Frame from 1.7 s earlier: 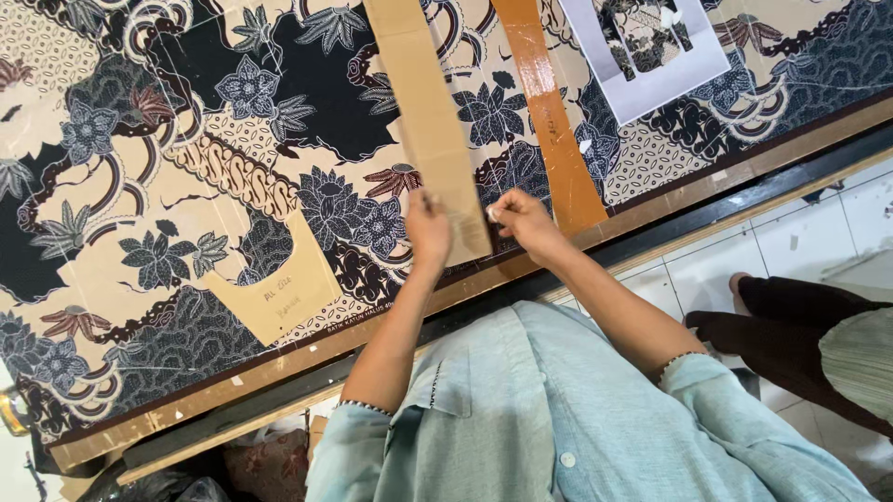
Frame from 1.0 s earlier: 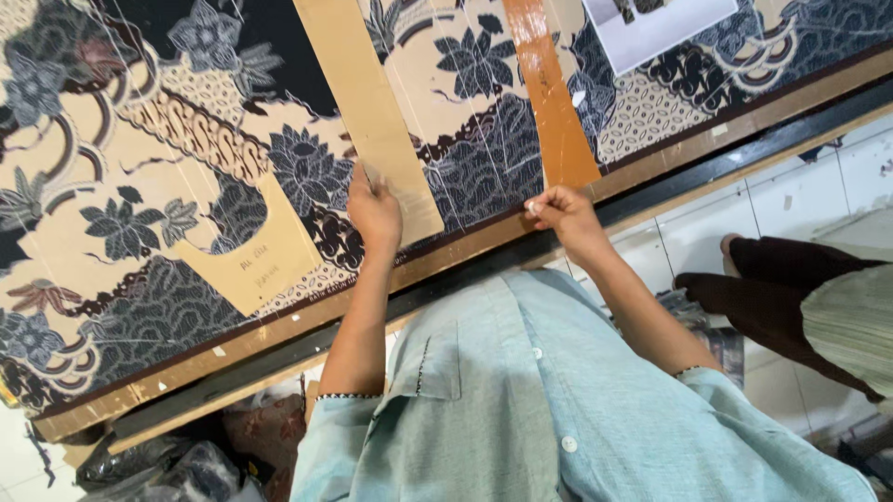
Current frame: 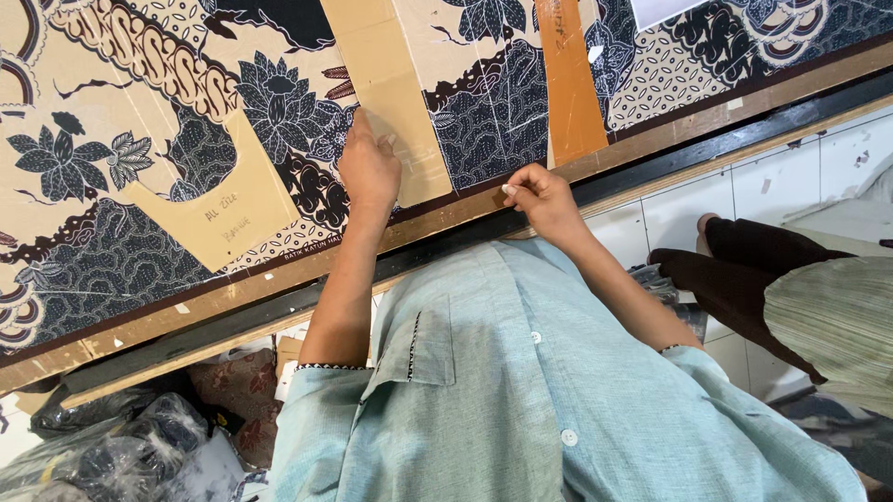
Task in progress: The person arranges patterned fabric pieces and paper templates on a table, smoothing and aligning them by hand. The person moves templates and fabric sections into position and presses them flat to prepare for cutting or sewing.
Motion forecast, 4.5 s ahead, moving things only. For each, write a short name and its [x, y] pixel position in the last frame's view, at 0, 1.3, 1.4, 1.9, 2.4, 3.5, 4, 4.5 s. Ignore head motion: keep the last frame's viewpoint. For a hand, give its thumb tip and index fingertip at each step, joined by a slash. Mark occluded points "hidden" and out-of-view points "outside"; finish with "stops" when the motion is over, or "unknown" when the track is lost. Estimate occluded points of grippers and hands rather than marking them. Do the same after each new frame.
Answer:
long tan cardboard strip template: [384, 70] [371, 13] [372, 16] [382, 61] [378, 54] stops
small white tailor's chalk: [508, 190] hidden hidden [487, 200] [452, 193] [486, 172] hidden hidden
left hand: [387, 138]/[358, 108] [387, 147]/[365, 108] [387, 146]/[364, 107] [387, 152]/[358, 105] [391, 185]/[390, 158] [404, 195]/[401, 165] stops
right hand: [507, 188]/[509, 188] [475, 216]/[474, 219] [476, 215]/[474, 217] [491, 203]/[490, 199] [461, 196]/[456, 192] [497, 182]/[486, 176] [468, 207]/[457, 199] [469, 205]/[456, 197]

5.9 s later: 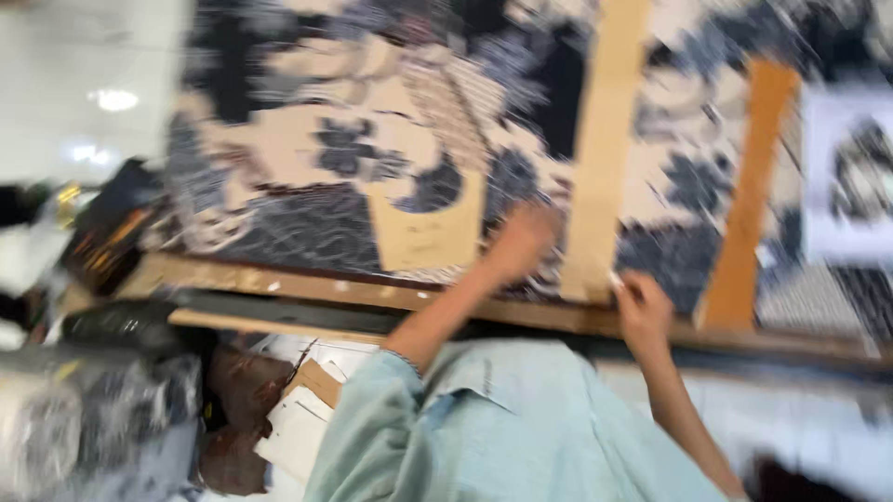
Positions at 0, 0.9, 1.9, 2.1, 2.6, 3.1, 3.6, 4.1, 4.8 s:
small white tailor's chalk: [614, 280] [594, 250] [623, 332] [632, 328] [618, 316] [602, 313] [643, 244] [651, 56] [645, 71]
left hand: [546, 247]/[558, 231] [598, 233]/[610, 209] [598, 238]/[611, 211] [590, 237]/[604, 212] [590, 238]/[605, 212] [628, 169]/[642, 132] [642, 159]/[653, 127] [653, 155]/[661, 119] [654, 156]/[659, 121]
right hand: [620, 285]/[623, 279] [596, 255]/[599, 251] [627, 338]/[626, 335] [636, 330]/[635, 327] [619, 317]/[618, 314] [604, 311]/[602, 307] [646, 246]/[643, 245] [653, 57]/[657, 56] [654, 38]/[654, 39]

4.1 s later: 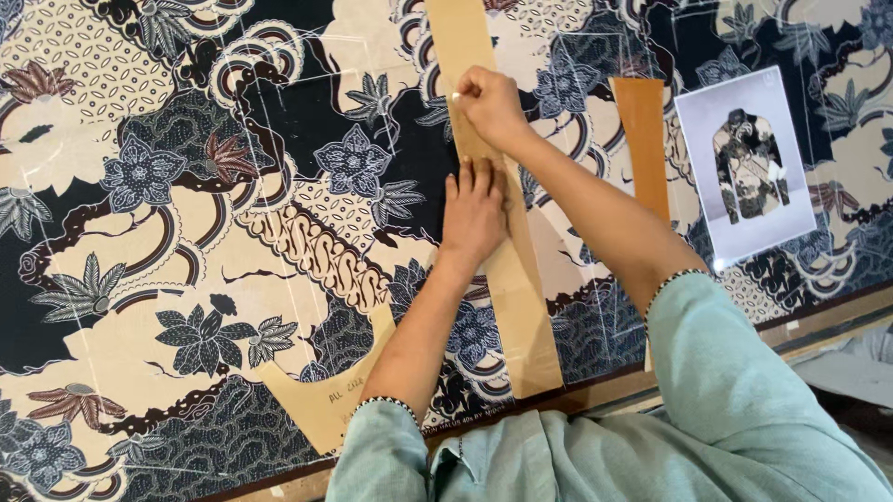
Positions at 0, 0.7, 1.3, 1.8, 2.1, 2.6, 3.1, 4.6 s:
small white tailor's chalk: [456, 96] [457, 113] [457, 127] hidden hidden hidden [536, 347] [502, 295]
left hand: [504, 206]/[496, 166] [506, 207]/[494, 168] [497, 204]/[489, 178] [439, 119]/[453, 92] [444, 116]/[452, 97] unknown
right hand: [458, 97]/[462, 95] [449, 63]/[450, 64] [460, 126]/[463, 125] [456, 125]/[454, 122] [457, 139]/[455, 138] [486, 281]/[488, 280] [541, 351]/[536, 345] [507, 295]/[498, 288]

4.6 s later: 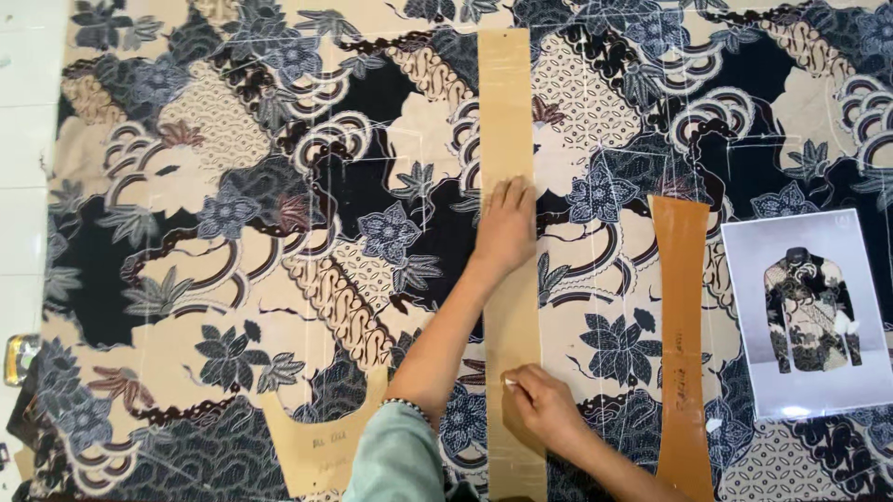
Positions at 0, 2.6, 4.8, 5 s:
left hand: [529, 209]/[531, 177] [521, 65]/[511, 35] unknown

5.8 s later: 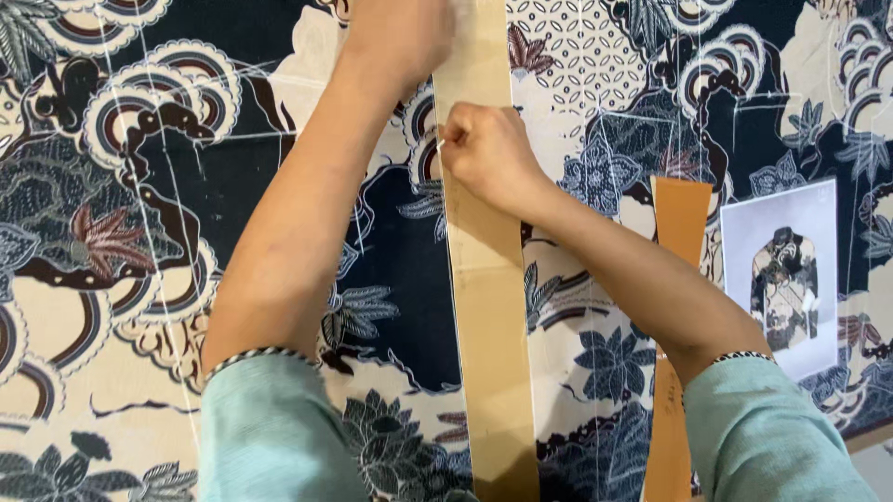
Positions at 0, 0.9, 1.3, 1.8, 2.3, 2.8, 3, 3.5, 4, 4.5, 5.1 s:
long tan cardboard strip template: [486, 258] [486, 258] [493, 295] [682, 477] outside outside outside [857, 436] outside stops
tan U-shaped neckline template: hidden [281, 485] [281, 485] [281, 485] [281, 485] [281, 485] [281, 485] [281, 485] [266, 481] [285, 485] [236, 497]
small white tailor's chalk: [441, 142] [520, 385] [533, 424] [642, 479] outside outside outside [824, 378] outside outside outside
right hand: [450, 144]/[453, 140] [527, 390]/[518, 381] [536, 426]/[538, 429] [638, 481]/[644, 485] outside outside outside [818, 381]/[835, 386] outside outside outside

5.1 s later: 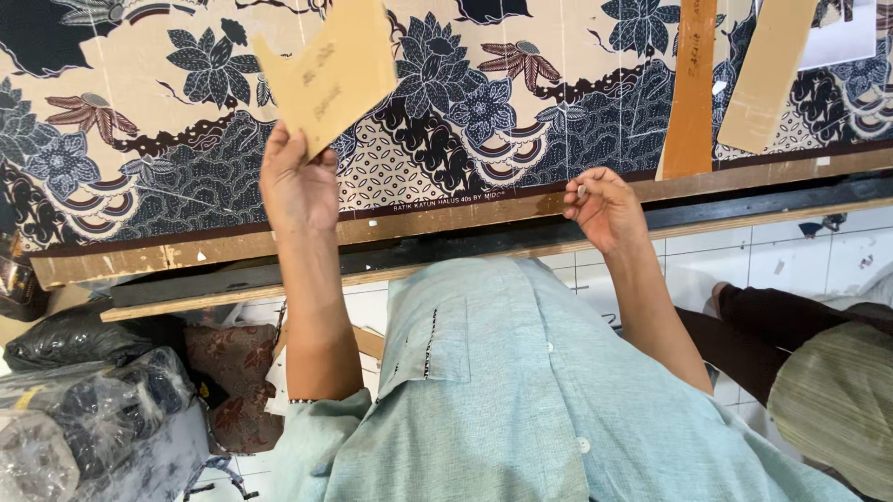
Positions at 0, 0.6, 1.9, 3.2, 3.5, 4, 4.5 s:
tan U-shaped neckline template: [329, 81] [328, 138] [435, 133] [449, 162] [459, 165] [443, 178] [434, 173]
small white tailor's chalk: [580, 190] hidden hidden [525, 144] [525, 139] [511, 168] hidden
left hand: [296, 129]/[290, 114] [310, 185]/[309, 168] [400, 160]/[383, 132] [383, 162]/[385, 147] [394, 183]/[395, 156] [390, 183]/[387, 186] [401, 179]/[382, 167]
right hand: [587, 179]/[587, 178] [550, 177]/[545, 176] [518, 148]/[512, 141] [525, 160]/[523, 146] [532, 157]/[527, 145] [507, 169]/[509, 174] [502, 160]/[506, 148]

